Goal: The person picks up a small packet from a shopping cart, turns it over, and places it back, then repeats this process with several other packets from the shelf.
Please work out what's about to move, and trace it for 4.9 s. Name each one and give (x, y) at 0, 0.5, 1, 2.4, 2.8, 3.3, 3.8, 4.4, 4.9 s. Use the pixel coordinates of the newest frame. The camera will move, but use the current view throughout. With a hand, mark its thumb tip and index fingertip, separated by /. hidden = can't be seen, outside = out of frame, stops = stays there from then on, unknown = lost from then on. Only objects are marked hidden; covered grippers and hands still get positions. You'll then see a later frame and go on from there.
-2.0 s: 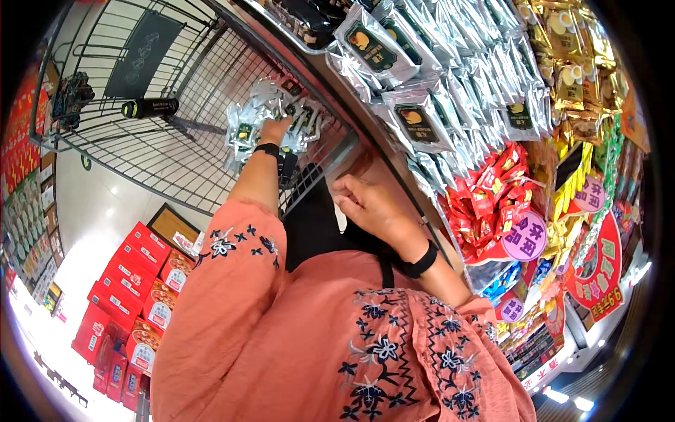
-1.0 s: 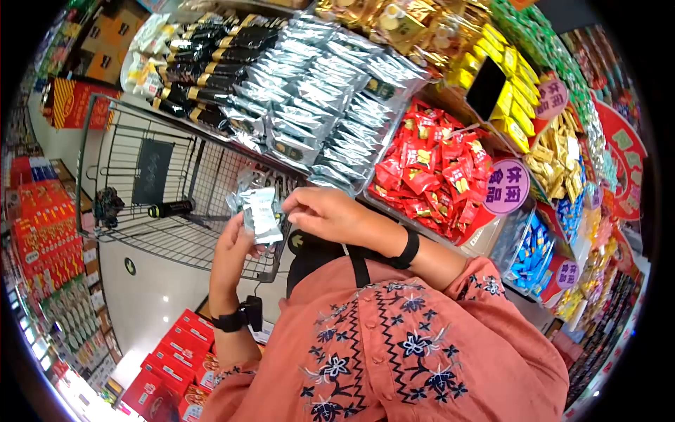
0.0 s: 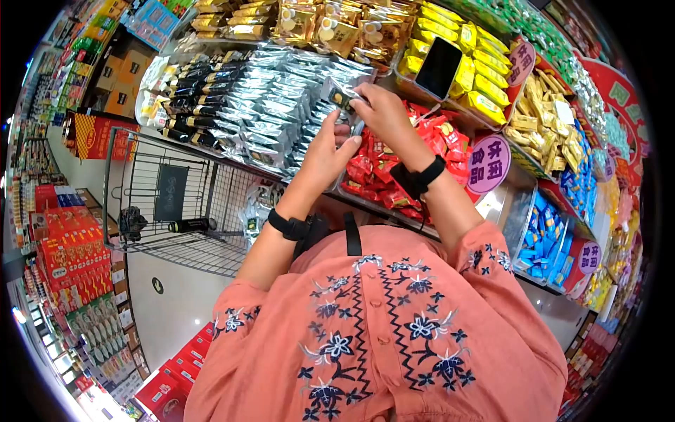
silver snack packet with green label: hidden hidden hidden hidden hidden hidden hidden (237, 219) (243, 204)
left hand: (357, 140)/(337, 111) (354, 132)/(330, 108) (347, 133)/(329, 111) (329, 141)/(321, 119) (231, 202)/(237, 205) (269, 225)/(263, 221) (274, 227)/(266, 224) (223, 210)/(233, 209) (216, 200)/(232, 197)
right hand: (354, 103)/(356, 95) (344, 96)/(349, 91) (347, 98)/(356, 92) (350, 103)/(359, 101) (280, 179)/(273, 176) (276, 222)/(278, 220) (279, 224)/(281, 222) (239, 210)/(242, 202) (246, 189)/(250, 188)

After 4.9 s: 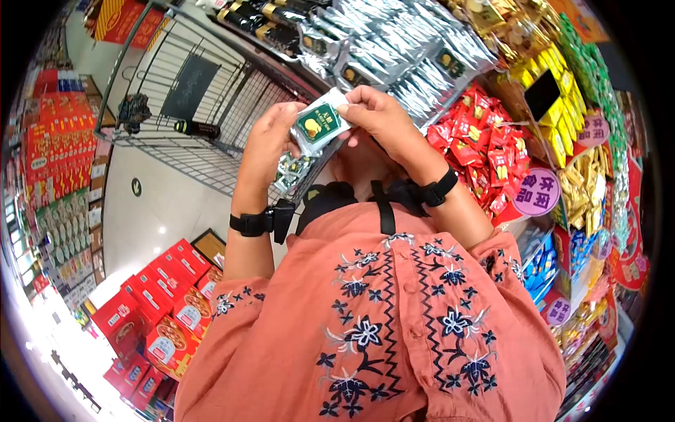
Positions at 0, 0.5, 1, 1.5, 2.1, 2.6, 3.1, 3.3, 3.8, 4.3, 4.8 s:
silver snack packet with green label: (320, 122) (382, 105) (421, 114) (460, 79) (450, 69) (445, 67) stops
left hand: (291, 104)/(307, 110) (359, 92)/(356, 102) (409, 97)/(401, 104) (447, 107)/(445, 84) (455, 100)/(451, 73) (450, 94)/(444, 64) (453, 96)/(446, 69) (378, 77)/(376, 65) (275, 133)/(273, 139) (302, 158)/(294, 149) (299, 155)/(295, 155)
right hand: (339, 107)/(337, 107) (410, 99)/(407, 102) (443, 114)/(441, 111) (479, 90)/(475, 88) (464, 79)/(462, 77) (462, 83)/(467, 83) (469, 86)/(473, 89) (461, 90)/(460, 91) (310, 158)/(310, 150) (313, 149)/(311, 137) (317, 148)/(316, 138)

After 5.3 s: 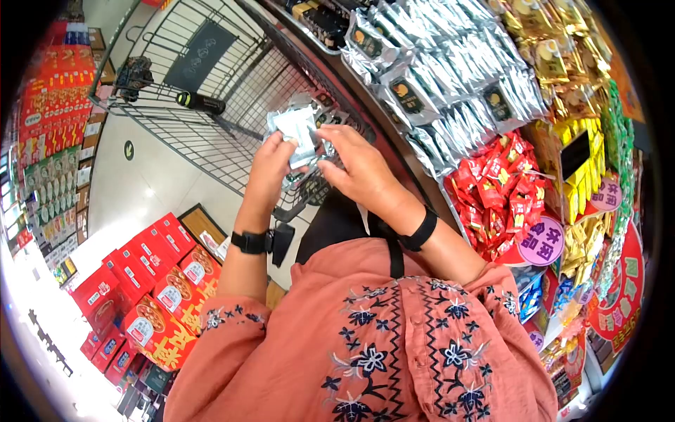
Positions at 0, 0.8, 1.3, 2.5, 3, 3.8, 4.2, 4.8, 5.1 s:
silver snack packet with green label: (296, 134) (457, 165) (479, 161) (506, 129) (500, 109) (495, 110) (498, 115) (491, 107) (491, 107)
left hand: (294, 141)/(302, 131) (463, 169)/(455, 159) (485, 152)/(475, 156) (493, 170)/(504, 147) (491, 161)/(494, 132) (494, 150)/(500, 113) (499, 144)/(511, 104) (497, 144)/(505, 100) (496, 149)/(510, 111)
right hand: (323, 165)/(323, 134) (483, 196)/(456, 182) (506, 193)/(496, 182) (528, 157)/(524, 155) (519, 132)/(517, 132) (511, 129)/(513, 126) (518, 133)/(521, 130) (514, 132)/(518, 130) (511, 136)/(515, 137)

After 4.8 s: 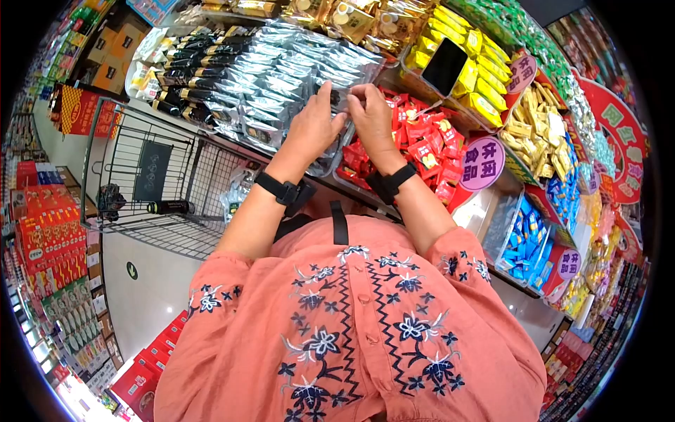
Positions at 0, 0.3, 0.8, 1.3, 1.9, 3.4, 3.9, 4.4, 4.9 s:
silver snack packet with green label: hidden hidden hidden hidden hidden (236, 169) (278, 147) (316, 142) (342, 113)
left hand: (342, 117)/(326, 82) (342, 122)/(331, 87) (305, 115)/(295, 90) (215, 186)/(216, 188) (256, 221)/(255, 209) (223, 177)/(230, 167) (240, 147)/(264, 146) (305, 157)/(299, 142) (317, 134)/(314, 111)
right hand: (350, 97)/(354, 93) (354, 102)/(358, 100) (359, 88)/(359, 87) (248, 200)/(245, 194) (256, 206)/(251, 195) (254, 165)/(256, 166) (304, 147)/(307, 152) (336, 142)/(335, 120) (361, 121)/(362, 117)

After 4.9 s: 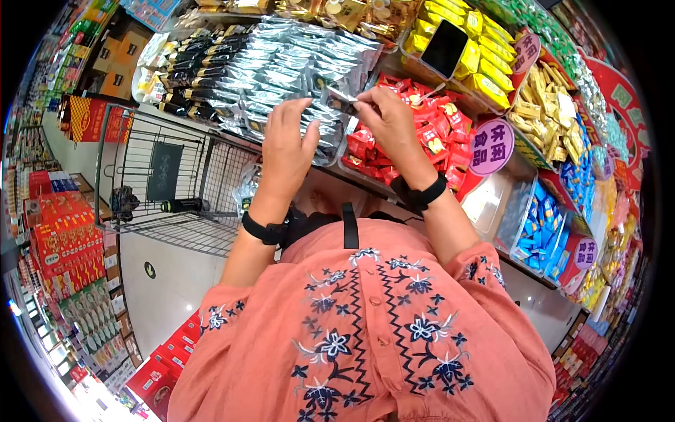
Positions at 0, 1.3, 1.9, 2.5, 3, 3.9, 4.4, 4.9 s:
silver snack packet with green label: (340, 100) (326, 92) (331, 89) (323, 89) stops
silver snack packet with green label: hidden hidden hidden hidden hidden hidden (221, 193) (253, 162)
left hand: (314, 122)/(308, 100) (339, 112)/(322, 92) (346, 110)/(327, 89) (323, 123)/(313, 103) (221, 190)/(226, 193) (271, 211)/(270, 210) (206, 196)/(213, 195) (216, 168)/(234, 171)
right hand: (359, 107)/(360, 102) (336, 86)/(335, 77) (348, 90)/(352, 84) (344, 95)/(351, 92) (256, 198)/(252, 189) (269, 196)/(268, 189) (245, 199)/(233, 179) (264, 149)/(259, 155)

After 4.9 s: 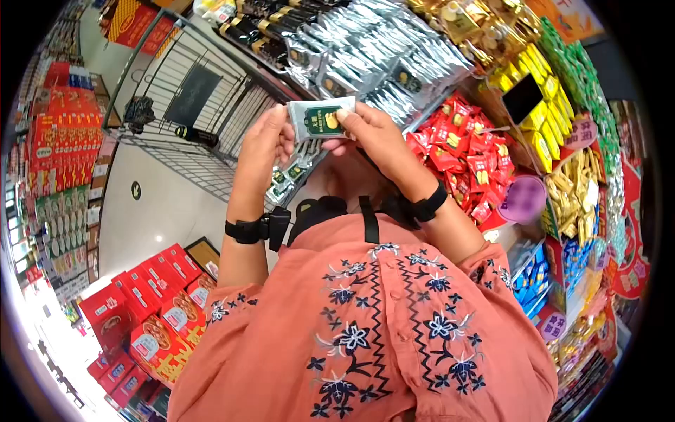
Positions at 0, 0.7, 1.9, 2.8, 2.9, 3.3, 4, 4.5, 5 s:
silver snack packet with green label: (322, 119) (378, 137) (412, 98) (403, 84) stops
left hand: (280, 110)/(294, 121) (373, 121)/(366, 127) (398, 115)/(396, 85) (400, 114)/(394, 86) (400, 114)/(394, 86) (402, 111)/(395, 82) (409, 114)/(412, 80) (267, 128)/(269, 131) (283, 161)/(278, 159)
right hand: (342, 111)/(329, 115) (391, 145)/(380, 127) (436, 111)/(436, 109) (422, 95)/(423, 94) (421, 94)/(422, 93) (421, 96)/(428, 94) (421, 101)/(432, 104) (333, 141)/(334, 145) (301, 177)/(303, 172)

